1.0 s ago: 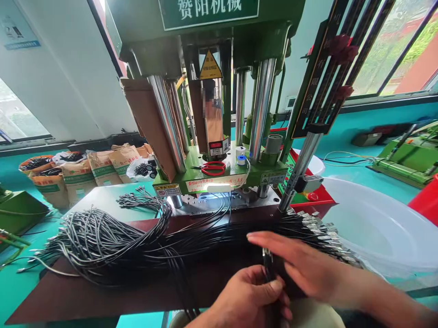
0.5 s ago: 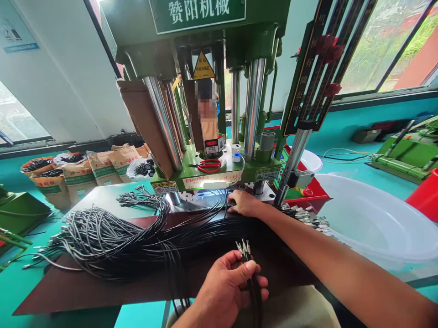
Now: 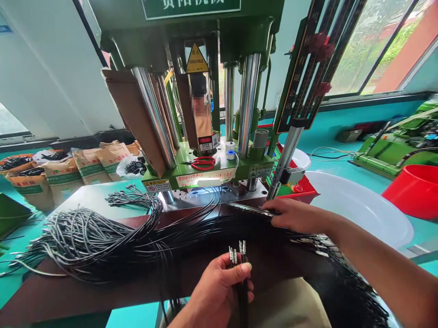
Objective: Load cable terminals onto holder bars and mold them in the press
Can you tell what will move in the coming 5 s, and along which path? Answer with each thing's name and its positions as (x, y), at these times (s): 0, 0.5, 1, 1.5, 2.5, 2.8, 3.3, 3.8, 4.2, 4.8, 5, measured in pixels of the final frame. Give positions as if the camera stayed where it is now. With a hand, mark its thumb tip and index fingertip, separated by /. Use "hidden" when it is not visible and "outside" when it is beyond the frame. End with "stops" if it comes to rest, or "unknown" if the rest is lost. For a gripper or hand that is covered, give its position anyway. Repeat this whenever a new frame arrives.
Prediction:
metal holder bar: (250, 210) (252, 234) (240, 230) (237, 231) (242, 238) (241, 239) (241, 242) (240, 244) (248, 246) (244, 247) (244, 247)
left hand: (252, 266)/(245, 262) (248, 257)/(244, 259) (251, 260)/(250, 270) (252, 260)/(251, 269) (253, 260)/(245, 270) (253, 261)/(245, 272) (247, 257)/(242, 268) (249, 258)/(243, 268) (237, 253)/(234, 247) (241, 252)/(238, 265) (241, 253)/(238, 266)
right hand: (276, 221)/(263, 219) (264, 240)/(249, 237) (252, 237)/(239, 236) (249, 242)/(237, 235) (254, 245)/(240, 240) (254, 247)/(240, 241) (258, 249)/(243, 248) (254, 253)/(240, 250) (264, 251)/(249, 249) (261, 254)/(245, 250) (259, 256)/(244, 251)

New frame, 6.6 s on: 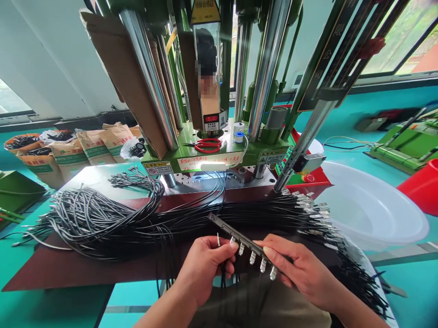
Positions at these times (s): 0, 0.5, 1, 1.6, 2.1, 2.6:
left hand: (240, 242)/(236, 251) (227, 244)/(225, 252) stops
right hand: (266, 251)/(248, 246) (269, 247)/(253, 246) (266, 251)/(250, 251) (266, 252)/(249, 251) (266, 252)/(250, 251) (265, 256)/(250, 256)

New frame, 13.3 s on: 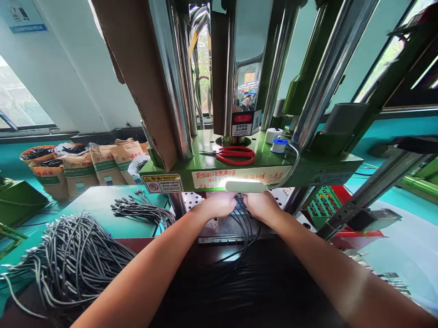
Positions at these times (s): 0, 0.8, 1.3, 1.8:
left hand: (234, 199)/(239, 193) (237, 199)/(240, 194) (237, 199)/(241, 192) (226, 202)/(225, 191)
right hand: (246, 196)/(243, 193) (248, 197)/(245, 195) (247, 200)/(243, 198) (234, 199)/(232, 192)

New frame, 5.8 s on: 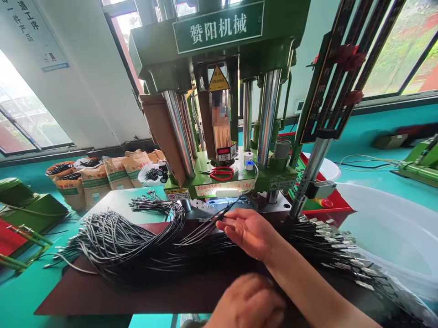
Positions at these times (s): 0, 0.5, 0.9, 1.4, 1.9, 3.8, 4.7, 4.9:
bunch of black cables with terminals: (209, 226) (205, 216) stops
bunch of black cables with terminals: hidden hidden hidden hidden hidden (260, 247) (276, 283) (278, 284)
left hand: (281, 315)/(290, 315) (208, 277)/(214, 230) (207, 253)/(208, 248) (205, 241)/(206, 242) (207, 245)/(206, 245) (213, 280)/(216, 279) (284, 281)/(281, 269) (287, 286)/(285, 271)
right hand: (227, 216)/(224, 215) (243, 257)/(234, 226) (231, 258)/(226, 231) (225, 245)/(225, 240) (224, 242)/(227, 241) (339, 224)/(311, 221) (265, 243)/(252, 232) (261, 252)/(252, 246)

